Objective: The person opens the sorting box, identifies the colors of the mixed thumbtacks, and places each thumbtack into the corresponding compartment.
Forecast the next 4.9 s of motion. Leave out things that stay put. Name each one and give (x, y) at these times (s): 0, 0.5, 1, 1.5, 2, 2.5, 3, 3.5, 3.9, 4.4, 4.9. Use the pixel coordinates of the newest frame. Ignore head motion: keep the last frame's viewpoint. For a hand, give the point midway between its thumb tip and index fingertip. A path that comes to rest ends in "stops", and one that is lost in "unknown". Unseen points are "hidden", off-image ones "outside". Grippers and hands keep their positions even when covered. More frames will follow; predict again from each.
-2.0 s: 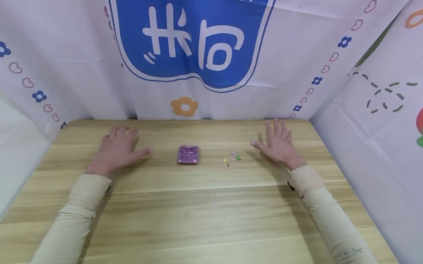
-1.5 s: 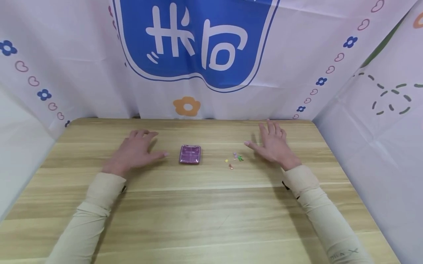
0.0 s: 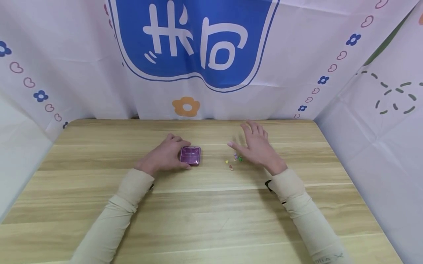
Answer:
purple compartment box with clear lid: (190, 155) (191, 153) (199, 151) (200, 156) (203, 159) (203, 160) (203, 160) (205, 164) (205, 165) (206, 168) (201, 152)
left hand: (185, 156) (186, 154) (193, 153) (196, 159) (198, 161) (200, 161) (200, 162) (200, 165) (200, 166) (202, 169) (196, 152)
right hand: (229, 134) (223, 139) (205, 153) (199, 160) (201, 164) (202, 165) (202, 165) (207, 161) (210, 158) (212, 155) (206, 154)

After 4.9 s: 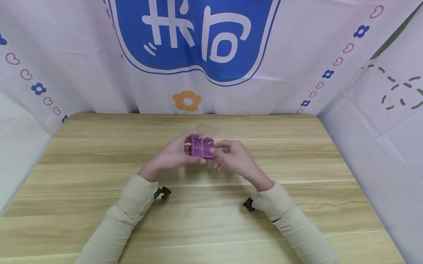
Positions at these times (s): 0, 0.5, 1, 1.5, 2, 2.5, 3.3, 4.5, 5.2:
purple compartment box with clear lid: (202, 147) (198, 155) stops
left hand: (197, 148) (190, 156) (188, 159) (186, 145) (189, 157) stops
right hand: (207, 150) (201, 158) (202, 161) (203, 159) (202, 160) (201, 159) (207, 150) (230, 143) (228, 150)

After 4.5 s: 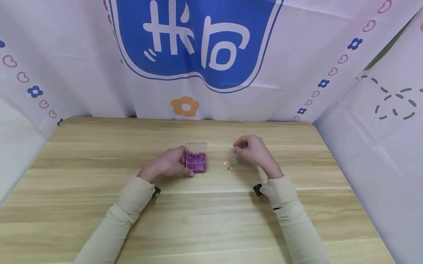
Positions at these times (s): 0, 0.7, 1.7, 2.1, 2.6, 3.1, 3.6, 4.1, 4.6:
pink thumbtack: (235, 155) (233, 155) (234, 154) (235, 151) (232, 150) (226, 149) (219, 152) (208, 154) (204, 155)
right hand: (228, 149) (226, 156) (227, 156) (228, 153) (225, 152) (222, 151) (214, 153) (204, 157) (199, 158)

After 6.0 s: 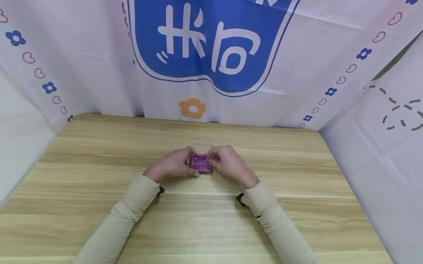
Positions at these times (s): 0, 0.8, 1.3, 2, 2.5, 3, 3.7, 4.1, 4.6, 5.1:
pale blue thumbtack: hidden hidden hidden hidden hidden (239, 162) (237, 163) (236, 161) (235, 157) (230, 157)
right hand: (203, 160) (205, 159) (214, 155) (224, 152) (232, 158) (233, 161) (231, 162) (232, 162) (232, 156) (226, 158)

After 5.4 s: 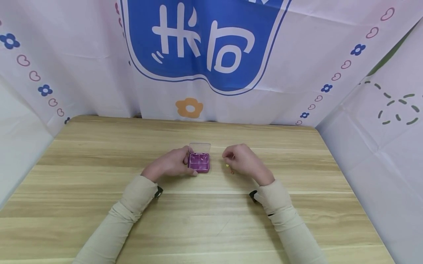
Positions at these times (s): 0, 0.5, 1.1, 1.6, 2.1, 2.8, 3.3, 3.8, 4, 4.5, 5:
pale blue thumbtack: (223, 158) (218, 159) (211, 157) (206, 157) (204, 156) (204, 156) (205, 156) hidden hidden hidden hidden
right hand: (218, 159) (213, 160) (207, 159) (201, 160) (200, 159) (201, 159) (201, 159) (203, 159) (207, 157) (216, 155) (223, 153)

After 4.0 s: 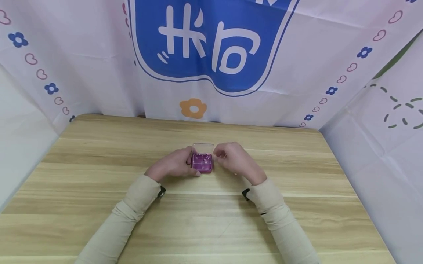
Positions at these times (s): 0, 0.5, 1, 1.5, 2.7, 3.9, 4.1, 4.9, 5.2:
green thumbtack: hidden hidden (242, 165) hidden (238, 163) (233, 154) (231, 154) (220, 156) (214, 156)
right hand: (210, 157) (219, 156) (227, 153) unknown

